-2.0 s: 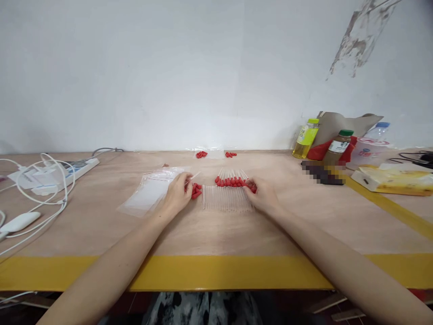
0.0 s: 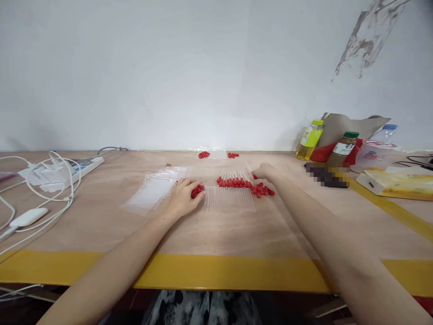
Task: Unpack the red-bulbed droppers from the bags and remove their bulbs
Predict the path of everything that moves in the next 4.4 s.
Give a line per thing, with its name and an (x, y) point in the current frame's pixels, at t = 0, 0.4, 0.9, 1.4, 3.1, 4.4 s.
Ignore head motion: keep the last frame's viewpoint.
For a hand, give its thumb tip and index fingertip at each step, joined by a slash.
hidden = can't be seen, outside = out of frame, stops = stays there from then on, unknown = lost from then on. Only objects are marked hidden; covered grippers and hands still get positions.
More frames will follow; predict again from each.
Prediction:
clear dropper tube: hidden (222, 194) (222, 203) (224, 206) hidden hidden
red dropper bulb: hidden (240, 195) (232, 203) (232, 206) hidden hidden
left hand: (203, 192)/(204, 183) (212, 199)/(213, 183) (219, 204)/(222, 204) (218, 205)/(221, 205) (217, 216)/(219, 193) (209, 202)/(211, 180)

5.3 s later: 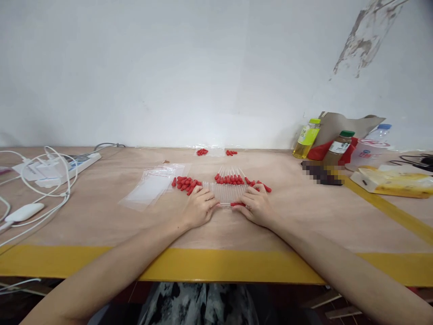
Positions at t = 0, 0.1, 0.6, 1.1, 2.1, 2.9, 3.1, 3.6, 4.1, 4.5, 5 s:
clear dropper tube: (224, 204) (225, 205) (226, 206) (209, 181) hidden hidden hidden hidden hidden hidden hidden
red dropper bulb: (237, 204) (238, 205) (237, 206) (258, 180) (265, 177) hidden hidden hidden hidden hidden hidden
clear dropper tube: hidden hidden hidden hidden hidden hidden (246, 155) (225, 201) (223, 205) (217, 197) (211, 181)
red dropper bulb: hidden hidden hidden hidden hidden hidden (250, 163) (235, 201) (231, 205) (240, 200) (259, 171)
left hand: (221, 204)/(219, 206) (220, 204)/(218, 206) (218, 205)/(218, 207) (198, 185)/(205, 183) (214, 200)/(216, 192) (210, 209)/(208, 177) (210, 211)/(207, 175) (219, 202)/(222, 200) (216, 202)/(218, 204) (208, 195)/(211, 198) (208, 185)/(212, 183)
right hand: (234, 207)/(238, 205) (235, 207)/(240, 207) (237, 207)/(239, 210) (258, 181)/(254, 182) (258, 180)/(257, 177) (244, 182)/(247, 181) (246, 164)/(247, 167) (235, 202)/(234, 202) (232, 206)/(238, 207) (244, 200)/(242, 203) (260, 173)/(261, 170)

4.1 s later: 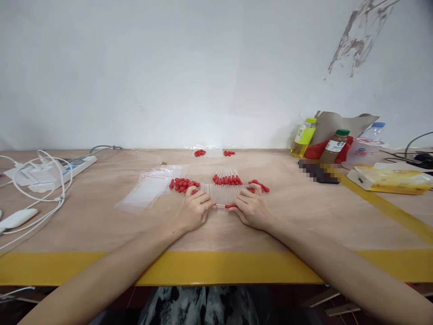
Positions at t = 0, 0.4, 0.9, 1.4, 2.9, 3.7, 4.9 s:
clear dropper tube: (221, 206) (215, 198) (208, 182) hidden hidden hidden hidden
red dropper bulb: (229, 206) (238, 200) (256, 171) (253, 173) hidden hidden hidden
clear dropper tube: hidden hidden hidden hidden (227, 170) (223, 204) (216, 191)
red dropper bulb: hidden hidden hidden hidden (240, 175) (231, 204) (253, 173)
left hand: (214, 204)/(216, 205) (205, 197)/(208, 199) (205, 186)/(210, 185) (214, 197)/(216, 194) (206, 193)/(202, 171) (218, 203)/(219, 206) (215, 196)/(220, 190)
right hand: (230, 207)/(236, 208) (241, 201)/(240, 204) (257, 173)/(258, 170) (247, 176)/(248, 178) (240, 176)/(241, 175) (235, 204)/(233, 204) (246, 177)/(248, 177)

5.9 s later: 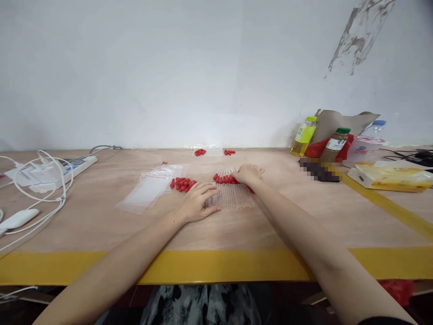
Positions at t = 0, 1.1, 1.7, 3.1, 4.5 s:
red dropper bulb: hidden (236, 200) (234, 203) (257, 172) hidden
left hand: (219, 208)/(221, 192) (222, 203)/(223, 202) (215, 202)/(220, 203) (225, 201)/(226, 186) (210, 188)/(208, 174)
right hand: (232, 174)/(239, 174) (235, 201)/(235, 199) (239, 202)/(237, 204) (251, 175)/(252, 177) (239, 172)/(242, 175)

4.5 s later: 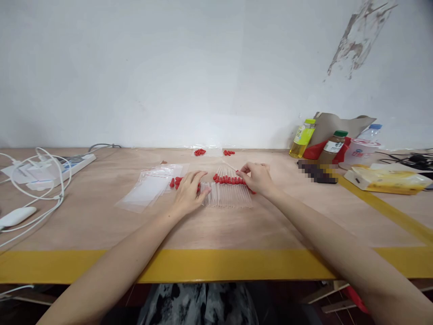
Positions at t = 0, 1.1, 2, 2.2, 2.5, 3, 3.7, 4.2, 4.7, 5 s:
clear dropper tube: (230, 167) (215, 193) hidden hidden hidden hidden hidden hidden hidden hidden
red dropper bulb: (242, 173) (251, 188) (261, 170) (261, 173) (264, 172) (265, 172) (263, 169) (252, 169) (239, 170) (239, 170)
clear dropper tube: hidden hidden hidden hidden hidden hidden hidden hidden (240, 157) (229, 178)
red dropper bulb: hidden hidden hidden hidden hidden hidden hidden hidden (243, 169) (248, 182)
left hand: (210, 188)/(208, 174) (209, 193)/(212, 193) (224, 197)/(228, 186) (228, 203)/(229, 190) (230, 207)/(231, 191) (223, 200)/(225, 187) (218, 195)/(221, 185) (217, 195)/(221, 185) (216, 194)/(220, 185) (219, 195)/(220, 179)
right hand: (239, 172)/(241, 175) (254, 191)/(252, 193) (253, 173)/(256, 173) (253, 175)/(256, 177) (256, 170)/(256, 176) (259, 168)/(259, 173) (265, 165)/(265, 167) (237, 173)/(243, 173) (240, 157)/(240, 165) (240, 180)/(237, 182)

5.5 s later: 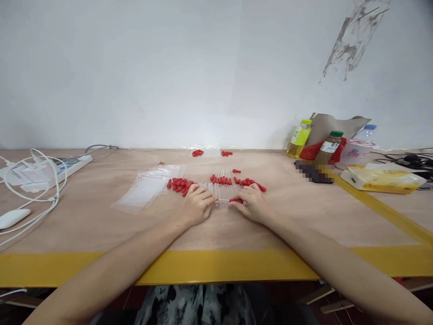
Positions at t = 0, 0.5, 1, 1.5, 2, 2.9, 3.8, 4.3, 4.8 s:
clear dropper tube: (223, 200) (225, 204) (203, 178) (207, 190) hidden hidden hidden hidden hidden
red dropper bulb: (235, 200) (235, 204) (266, 171) (261, 176) (261, 181) hidden hidden hidden hidden
red-bulbed dropper: hidden hidden hidden hidden hidden hidden (233, 165) (235, 193) (225, 201)
left hand: (216, 200)/(219, 201) (213, 202)/(218, 204) (197, 184)/(203, 181) (209, 192)/(212, 182) (216, 207)/(215, 190) (216, 205)/(217, 184) (213, 199)/(215, 184) (225, 202)/(227, 191) (220, 201)/(220, 200)
right hand: (230, 204)/(234, 203) (233, 206)/(240, 210) (265, 173)/(262, 171) (262, 177)/(262, 174) (260, 178)/(259, 178) (261, 174)/(261, 174) (233, 168)/(236, 174) (232, 195)/(232, 195) (231, 202)/(228, 202)

